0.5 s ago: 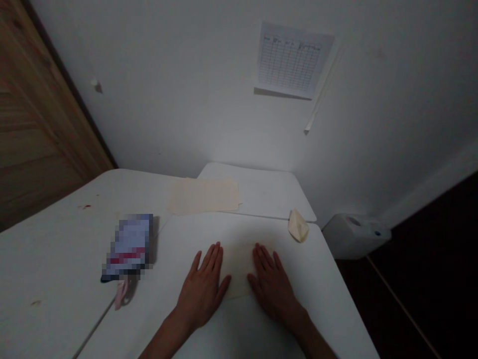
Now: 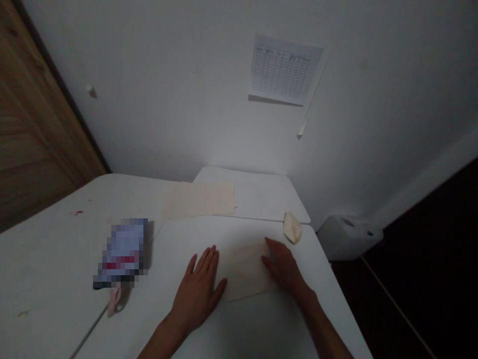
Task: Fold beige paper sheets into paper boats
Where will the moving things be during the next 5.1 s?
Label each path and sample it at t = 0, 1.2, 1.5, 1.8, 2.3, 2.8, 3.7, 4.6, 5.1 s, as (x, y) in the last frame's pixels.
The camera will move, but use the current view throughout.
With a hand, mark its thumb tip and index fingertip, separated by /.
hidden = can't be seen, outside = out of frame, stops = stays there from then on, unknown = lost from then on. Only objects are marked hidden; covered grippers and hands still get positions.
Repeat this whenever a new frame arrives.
beige paper sheet: (243, 271) (248, 248) (245, 247) (244, 250) (241, 245) (242, 243) (245, 244) (236, 249) (234, 252)
left hand: (224, 280)/(222, 254) (230, 243)/(227, 248) (230, 245)/(228, 247) (229, 243)/(228, 245) (227, 242)/(224, 239) (226, 241)/(222, 238) (227, 242)/(231, 242) (227, 240)/(231, 248) (232, 243)/(226, 253)
right hand: (266, 258)/(266, 241) (268, 242)/(269, 240) (262, 246)/(264, 243) (262, 247)/(264, 242) (261, 246)/(266, 233) (263, 244)/(270, 236) (270, 241)/(273, 237) (241, 267)/(230, 259) (236, 272)/(226, 269)

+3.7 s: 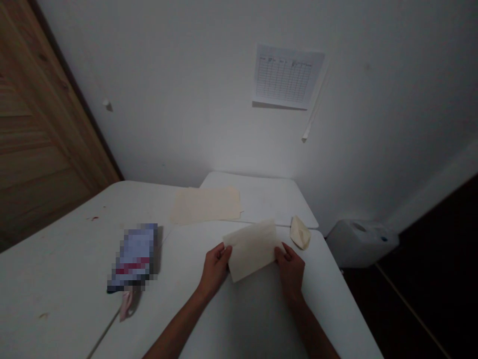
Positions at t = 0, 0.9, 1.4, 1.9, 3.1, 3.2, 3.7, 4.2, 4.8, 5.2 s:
beige paper sheet: (252, 249) (242, 254) (241, 257) (249, 271) (257, 283) (257, 283) (257, 284) (257, 283) (257, 287) (259, 290)
left hand: (233, 247)/(238, 247) (233, 246)/(237, 254) (238, 248)/(232, 258) (244, 253)/(239, 264) (244, 256)/(241, 251) (244, 256)/(241, 251) (246, 257)/(244, 253) (245, 256)/(245, 255) (245, 258)/(245, 257) (247, 259)/(246, 261)
right hand: (277, 247)/(280, 242) (248, 273)/(237, 265) (243, 279)/(232, 275) (260, 255)/(269, 236) (254, 261)/(258, 246) (254, 261)/(258, 246) (254, 261)/(258, 246) (254, 260)/(258, 246) (257, 256)/(259, 247) (257, 258)/(259, 247)

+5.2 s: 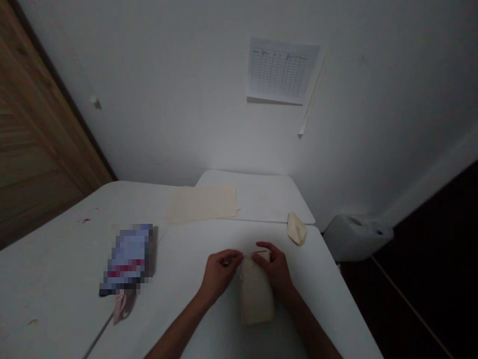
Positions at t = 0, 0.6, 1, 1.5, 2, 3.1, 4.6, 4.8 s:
beige paper sheet: (256, 287) (253, 284) (251, 285) (250, 283) (251, 285) (246, 284) (242, 267) (244, 265)
left hand: (243, 257)/(243, 259) (239, 253)/(239, 255) (239, 253)/(238, 254) (237, 252)/(236, 253) (238, 253)/(239, 255) (236, 257)/(238, 258) (232, 244)/(233, 247) (232, 243)/(233, 244)
right hand: (253, 255)/(256, 245) (263, 249)/(265, 240) (264, 249)/(265, 242) (263, 249)/(262, 247) (262, 250)/(263, 252) (259, 258)/(259, 252) (257, 243)/(255, 244) (258, 242)/(254, 243)

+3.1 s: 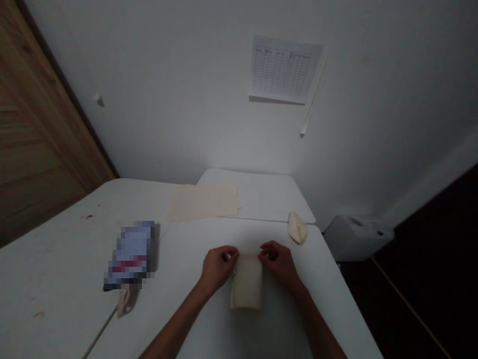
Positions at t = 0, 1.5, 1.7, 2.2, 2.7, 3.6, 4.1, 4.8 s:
beige paper sheet: (247, 281) (243, 265) (245, 263) (244, 263) (245, 262) (245, 264) (245, 265) (254, 263)
left hand: (237, 255)/(239, 256) (233, 242)/(234, 244) (233, 241)/(234, 242) (233, 240)/(234, 242) (233, 240)/(234, 242) (233, 240)/(234, 242) (232, 240)/(234, 241) (254, 276)/(260, 253)
right hand: (260, 256)/(260, 250) (258, 242)/(256, 243) (259, 240)/(255, 241) (258, 245)/(257, 245) (258, 252)/(256, 244) (258, 267)/(256, 243) (259, 287)/(254, 243) (258, 287)/(256, 240)

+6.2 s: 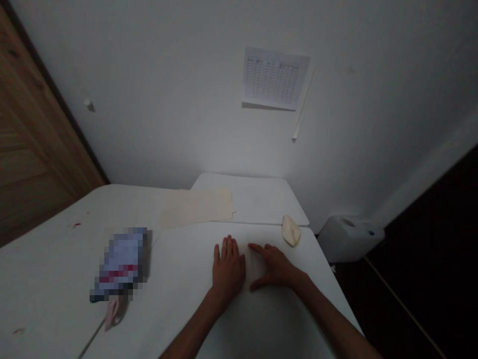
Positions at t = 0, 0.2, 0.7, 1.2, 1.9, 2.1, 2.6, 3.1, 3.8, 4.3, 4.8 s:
beige paper sheet: (243, 266) (244, 268) (242, 269) (240, 268) (240, 270) (242, 272) (241, 272) (241, 274) (237, 274) (234, 282) (233, 284)
left hand: (241, 256)/(236, 241) (243, 259)/(241, 242) (237, 270)/(240, 249) (231, 272)/(237, 254) (234, 298)/(240, 270) (233, 299)/(241, 271) (226, 295)/(241, 289) (225, 303)/(239, 300) (229, 258)/(226, 246) (229, 258)/(231, 252) (229, 259)/(233, 256)
right hand: (253, 294)/(251, 244) (254, 297)/(251, 245) (254, 295)/(251, 247) (255, 285)/(246, 274) (252, 289)/(250, 278) (252, 266)/(249, 259) (246, 262)/(243, 257) (246, 262)/(241, 249) (246, 251)/(246, 253) (247, 256)/(247, 259) (246, 259)/(247, 261)

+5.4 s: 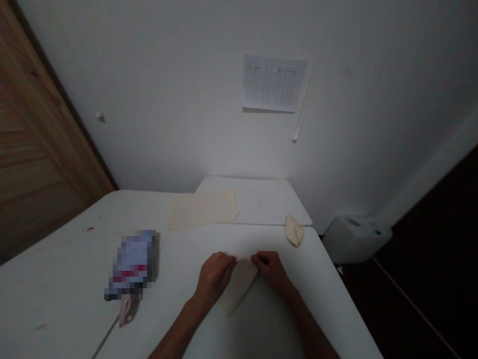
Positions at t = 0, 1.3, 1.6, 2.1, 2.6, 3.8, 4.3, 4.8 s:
beige paper sheet: (238, 284) (243, 268) (241, 273) (242, 276) (242, 277) (248, 275) stops
left hand: (234, 264)/(237, 262) (228, 307)/(251, 285) (225, 311)/(249, 286) (222, 308)/(240, 294) (221, 303)/(238, 292) (242, 268)/(241, 271) (244, 266)/(243, 268) (244, 266)/(243, 266)
right hand: (252, 257)/(252, 267) (263, 271)/(257, 265) (253, 273)/(243, 266) (259, 291)/(250, 270) (260, 300)/(251, 273) stops

